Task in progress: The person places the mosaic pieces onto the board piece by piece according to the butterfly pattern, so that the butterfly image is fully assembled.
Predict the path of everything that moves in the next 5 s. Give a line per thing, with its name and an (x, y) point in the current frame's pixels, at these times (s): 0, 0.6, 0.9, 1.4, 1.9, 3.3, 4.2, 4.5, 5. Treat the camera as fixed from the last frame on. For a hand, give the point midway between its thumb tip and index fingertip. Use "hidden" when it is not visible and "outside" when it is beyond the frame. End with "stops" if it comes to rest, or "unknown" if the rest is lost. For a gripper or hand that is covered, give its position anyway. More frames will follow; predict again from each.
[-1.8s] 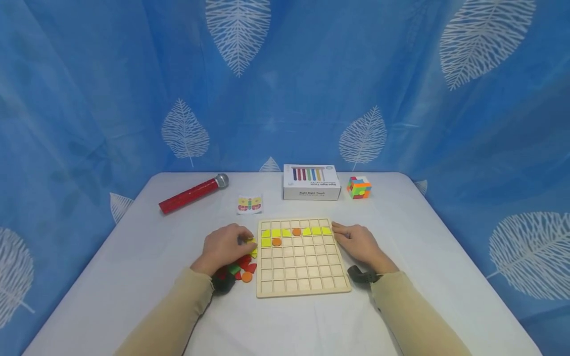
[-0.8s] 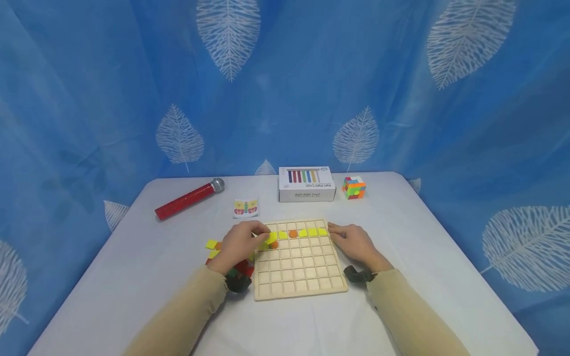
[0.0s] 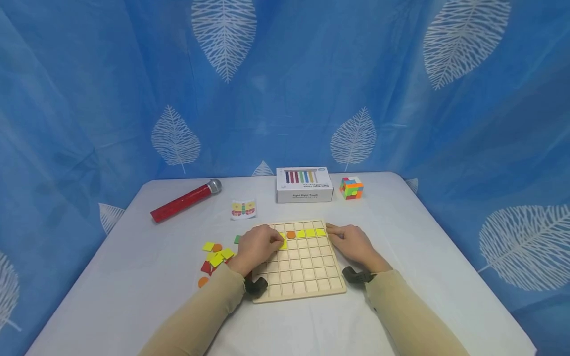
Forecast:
green square tile: (238, 239) (238, 239) (238, 239) (238, 239) (238, 240) (293, 244) stops
left hand: (284, 245) (221, 232) (210, 240) (236, 241) (238, 243) (294, 242) (229, 260) (222, 255) (224, 250)

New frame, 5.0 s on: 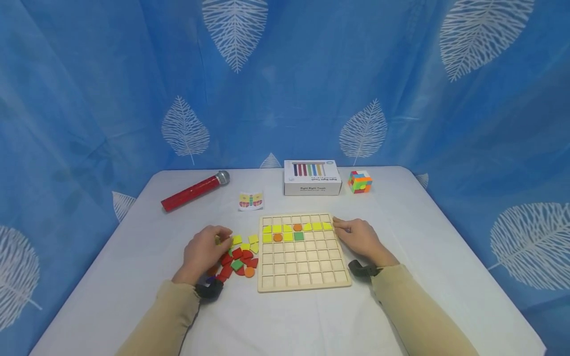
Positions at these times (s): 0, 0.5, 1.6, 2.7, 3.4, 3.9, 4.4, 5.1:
yellow square tile: (237, 240) (238, 240) (311, 235) stops
orange round tile: (226, 237) (226, 237) (226, 237) (226, 237) (224, 236) (264, 235) (319, 235) (320, 235)
left hand: (232, 241) (236, 242) (311, 232) (222, 237) (227, 239) (266, 235) (320, 234) (321, 234)

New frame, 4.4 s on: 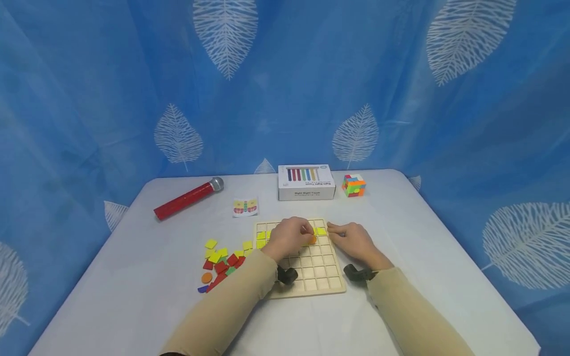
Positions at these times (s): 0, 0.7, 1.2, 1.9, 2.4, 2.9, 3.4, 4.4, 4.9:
yellow square tile: (211, 244) (211, 244) (212, 244) (213, 243) (227, 239) (301, 233) (325, 237) stops
left hand: (314, 238) (315, 238) (240, 233) (212, 245) (227, 237) (300, 235) (324, 234) (221, 240) (215, 252)

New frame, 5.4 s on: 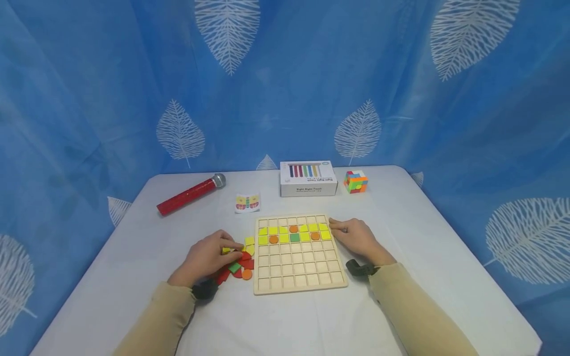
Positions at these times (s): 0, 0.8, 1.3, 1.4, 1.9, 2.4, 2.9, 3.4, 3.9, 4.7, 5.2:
yellow quarter-circle tile: (250, 249) (250, 249) (250, 249) (250, 249) hidden hidden hidden hidden hidden (264, 248) (264, 249)
left hand: (241, 252) (243, 252) (243, 251) (247, 252) (249, 254) (243, 256) (245, 256) (246, 254) (250, 253) (263, 257) (256, 246)

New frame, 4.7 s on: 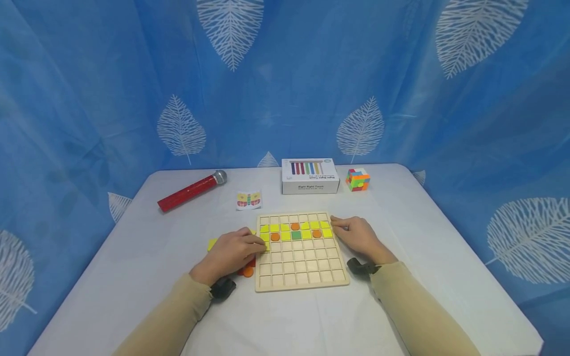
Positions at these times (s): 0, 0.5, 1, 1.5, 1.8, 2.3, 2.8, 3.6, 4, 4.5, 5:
yellow square tile: (251, 235) (251, 235) (251, 235) (251, 235) (251, 235) (252, 235) (254, 235) (277, 246) stops
left hand: (265, 255) (258, 244) (258, 248) (261, 241) (252, 233) (251, 236) (255, 236) (277, 244) (257, 230) (215, 228) (210, 244)

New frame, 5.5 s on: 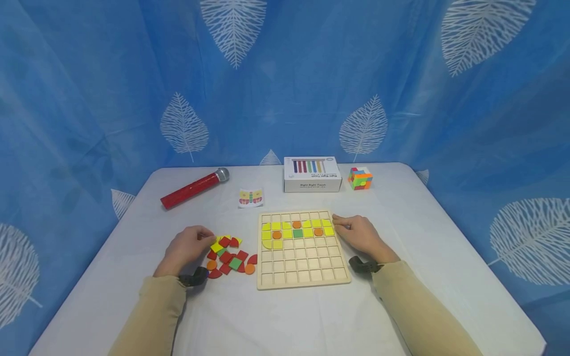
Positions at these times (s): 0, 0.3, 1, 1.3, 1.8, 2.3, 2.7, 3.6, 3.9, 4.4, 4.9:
yellow square tile: (216, 247) (218, 249) (217, 247) (218, 246) (220, 239) (225, 236) (231, 230) (289, 243) stops
left hand: (213, 242) (214, 245) (214, 250) (215, 248) (222, 241) (224, 240) (228, 229) (289, 241) (287, 242) (232, 238) (241, 268)

